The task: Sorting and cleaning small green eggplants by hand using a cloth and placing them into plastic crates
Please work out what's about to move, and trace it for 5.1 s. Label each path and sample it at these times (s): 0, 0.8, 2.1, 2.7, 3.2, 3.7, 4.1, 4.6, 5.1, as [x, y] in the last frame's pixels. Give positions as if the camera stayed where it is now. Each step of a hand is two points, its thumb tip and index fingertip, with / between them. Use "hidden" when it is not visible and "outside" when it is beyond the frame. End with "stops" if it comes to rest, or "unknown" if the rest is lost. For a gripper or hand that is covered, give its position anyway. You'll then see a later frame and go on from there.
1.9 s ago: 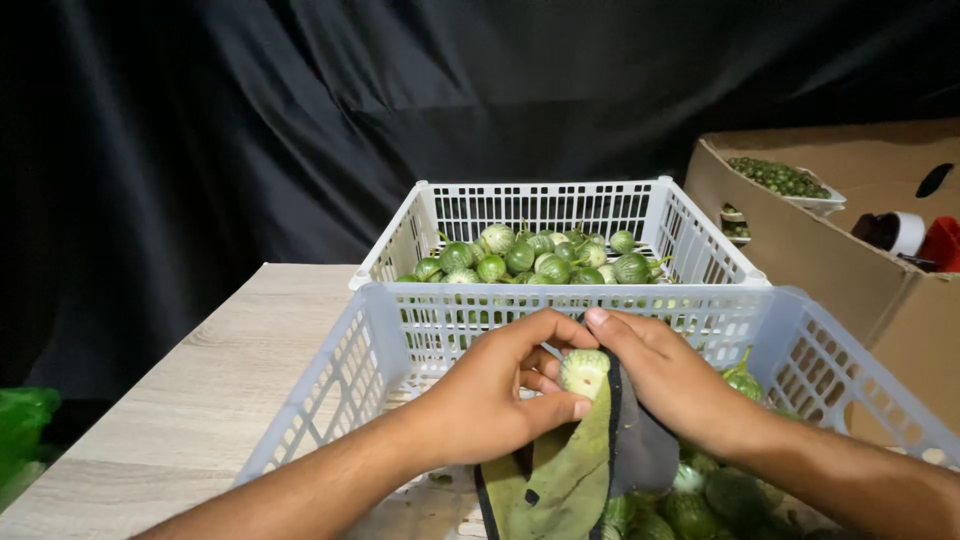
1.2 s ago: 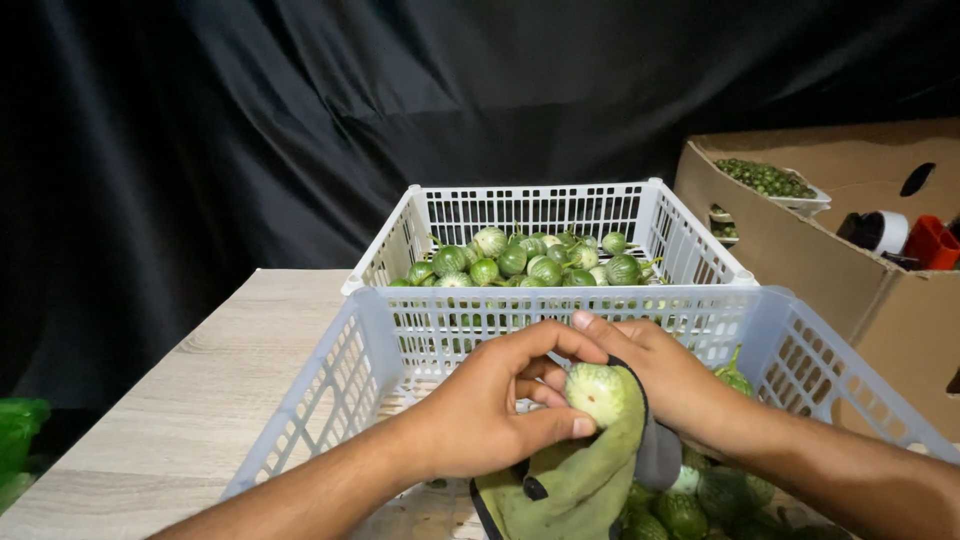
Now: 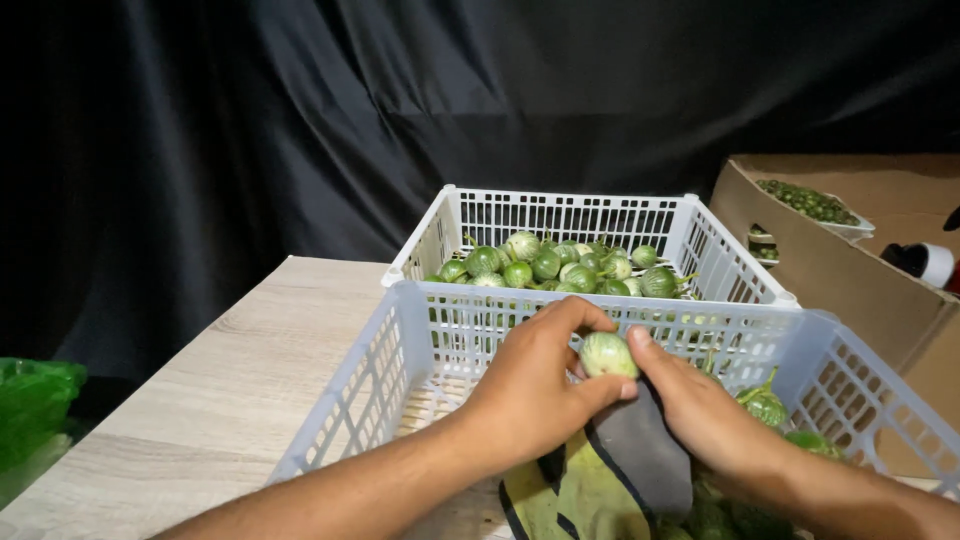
green and grey cloth: [607, 468] [564, 506] [548, 457] [550, 465] [632, 367] [621, 426] [619, 450] [609, 456] [617, 453]
pale green round eggplant: [607, 357] [581, 365] [509, 234] [515, 239] stops
small striped green eggplant: hidden hidden hidden hidden hidden hidden [592, 343] [583, 376] [603, 368]
left hand: [632, 387]/[610, 337] [600, 392]/[580, 348] [503, 242]/[508, 219] [521, 253]/[539, 230] [685, 462]/[660, 455] unknown
right hand: [633, 328]/[587, 351] [558, 493]/[580, 491] [570, 502]/[543, 491] [568, 482]/[551, 470] [626, 318]/[614, 325] [635, 330]/[620, 321] [643, 360]/[606, 332] [621, 353]/[606, 325] [637, 349]/[628, 335]

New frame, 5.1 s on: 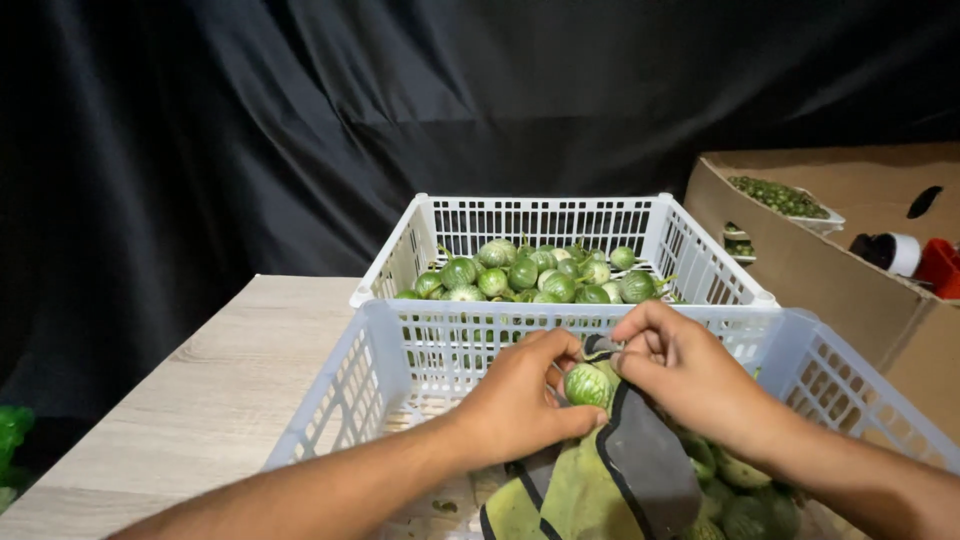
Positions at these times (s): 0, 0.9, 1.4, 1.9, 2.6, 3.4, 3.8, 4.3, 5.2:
small striped green eggplant: [588, 386] [599, 399] [606, 407] hidden hidden [592, 388] [584, 376] [580, 385] [588, 385]
left hand: [601, 420]/[581, 371] [592, 405]/[572, 406] [585, 425]/[614, 399] [589, 402]/[580, 407] [567, 416]/[605, 390] [577, 417]/[596, 374] [570, 403]/[593, 373] [574, 403]/[592, 378] [567, 408]/[595, 378]
right hand: [622, 361]/[612, 347] [583, 382]/[567, 360] [603, 344]/[585, 394] [577, 390]/[577, 386] [605, 343]/[594, 389] [607, 336]/[589, 403] [575, 383]/[561, 397] [591, 353]/[587, 426] [602, 337]/[588, 399]

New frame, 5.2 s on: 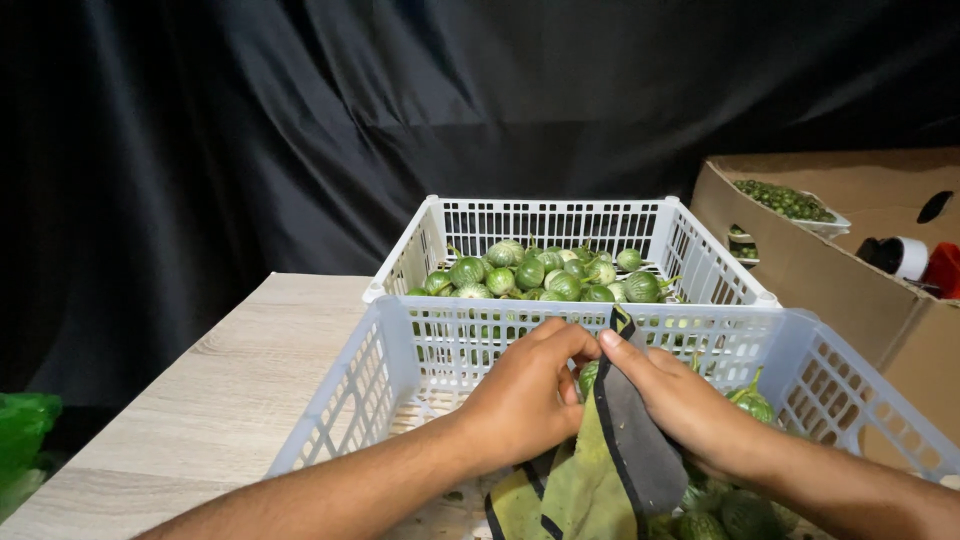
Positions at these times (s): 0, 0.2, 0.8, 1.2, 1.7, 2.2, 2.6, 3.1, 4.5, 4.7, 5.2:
green and grey cloth: [607, 457] [605, 458] [606, 458] [608, 458] [599, 457] [601, 458] [601, 458] [601, 458] [591, 480] [590, 482] [592, 466]
left hand: [568, 401]/[596, 371] [569, 405]/[598, 369] [573, 397]/[608, 368] [579, 413]/[610, 371] [567, 392]/[590, 367] [563, 389]/[597, 359] [579, 404]/[608, 362] [585, 391]/[593, 356] [588, 394]/[583, 366] [588, 397]/[577, 362] [586, 398]/[613, 341]
right hand: [603, 332]/[589, 392] [601, 333]/[586, 395] [607, 330]/[596, 377] [608, 328]/[582, 371] [596, 350]/[582, 395] [599, 336]/[586, 397] [607, 331]/[596, 382] [583, 362]/[563, 374] [578, 353]/[562, 350] [591, 357]/[581, 379] [611, 311]/[595, 363]

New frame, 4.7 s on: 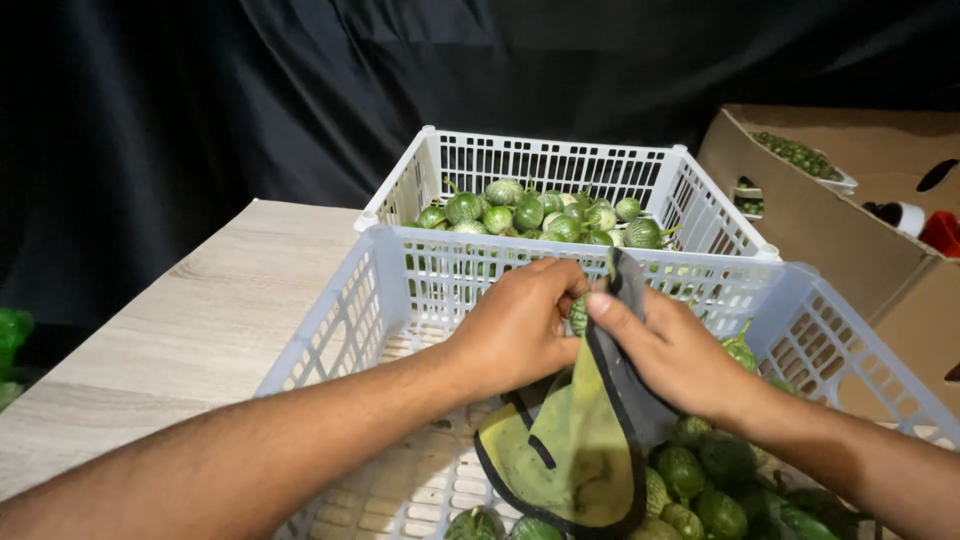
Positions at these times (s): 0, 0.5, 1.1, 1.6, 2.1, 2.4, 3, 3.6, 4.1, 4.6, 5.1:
green and grey cloth: [581, 420] [583, 405] [587, 421] [585, 422] [591, 411] [594, 399] [598, 408] [597, 416] [599, 414] [595, 420] [594, 403]
small striped green eggplant: [581, 315] [602, 310] [597, 332] [586, 327] [584, 323] [579, 298] [613, 316] [621, 330] [611, 315] [626, 340] [630, 304]
left hand: [586, 340]/[577, 304] [584, 340]/[618, 284] [617, 358]/[597, 325] [604, 351]/[580, 304] [608, 350]/[582, 310] [593, 316]/[570, 278] [604, 345]/[629, 294] [618, 363]/[636, 305] [608, 345]/[617, 296] [611, 370]/[644, 313] [628, 333]/[617, 290]
right hand: [593, 300]/[579, 322] [618, 255]/[594, 307] [616, 282]/[612, 318] [592, 301]/[594, 325] [612, 273]/[612, 305] [641, 250]/[600, 282] [638, 265]/[606, 285] [617, 272]/[610, 311] [634, 260]/[587, 294] [622, 272]/[606, 309] [639, 264]/[623, 316]

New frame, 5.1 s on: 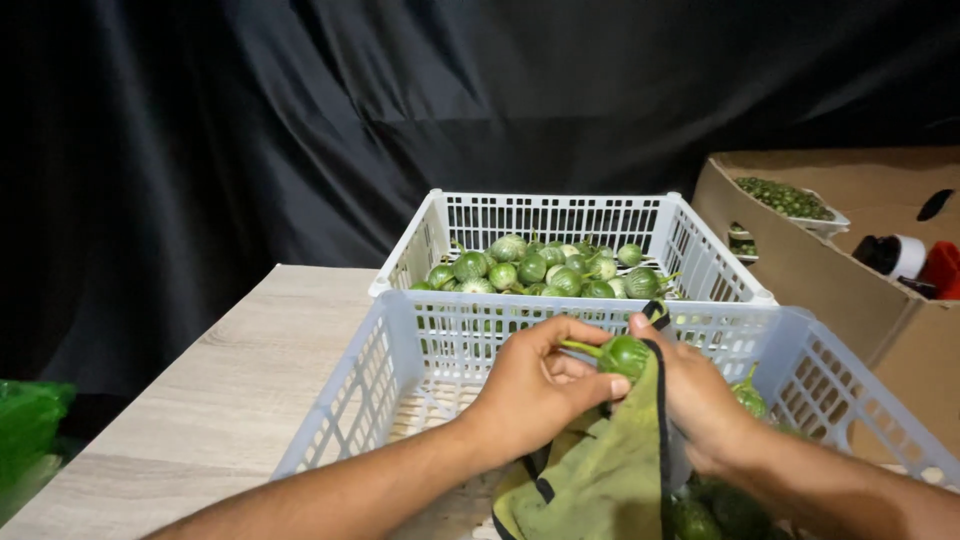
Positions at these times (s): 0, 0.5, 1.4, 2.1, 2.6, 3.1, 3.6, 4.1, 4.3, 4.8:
green and grey cloth: [600, 457] [600, 463] [592, 465] [598, 459] [602, 455] [588, 449] [588, 461] [554, 487] [550, 484] [564, 494]
small striped green eggplant: [624, 359] [581, 333] [554, 290] [659, 249] hidden hidden hidden hidden hidden hidden
left hand: [624, 388]/[612, 345] [585, 360]/[562, 324] [559, 310]/[542, 272] [657, 264]/[655, 240] [696, 259]/[687, 232] outside outside outside outside [618, 419]/[630, 373]
right hand: [632, 317]/[621, 369] [605, 337]/[590, 396] [548, 395]/[600, 424] unknown

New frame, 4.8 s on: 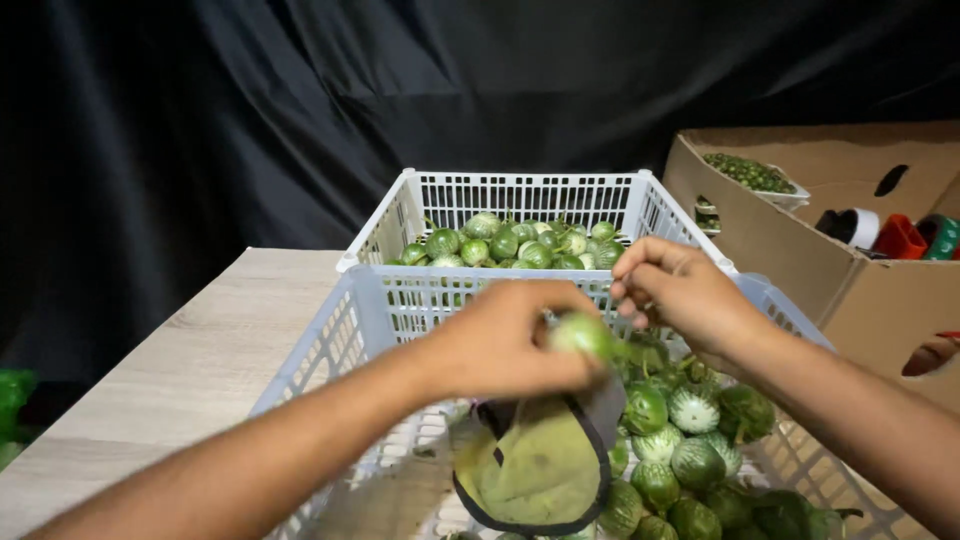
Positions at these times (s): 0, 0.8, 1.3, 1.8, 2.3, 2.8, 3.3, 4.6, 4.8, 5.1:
green and grey cloth: [540, 450] [547, 400] [543, 382] [570, 408] [576, 420] [574, 438] [565, 454] [596, 438] [589, 442] [566, 457]
green eggplant with long stem: [579, 339] [530, 304] [543, 299] [564, 332] [576, 339] [571, 355] [560, 354] [595, 372] [588, 367] [560, 361]
left hand: [585, 371]/[598, 331] [518, 293]/[525, 304] [553, 334]/[543, 294] [585, 371]/[569, 314] [597, 384]/[580, 324] [572, 392]/[575, 335] [568, 381]/[566, 351] [586, 411]/[608, 327] [597, 410]/[590, 323] [574, 393]/[561, 347]
right hand: [630, 282]/[615, 283] [591, 315]/[596, 313] [543, 346]/[539, 341] [582, 291]/[543, 284] [590, 292]/[578, 290] [582, 296]/[547, 331] [565, 323]/[551, 312] [594, 298]/[580, 337] [598, 292]/[578, 318] [567, 315]/[545, 338]

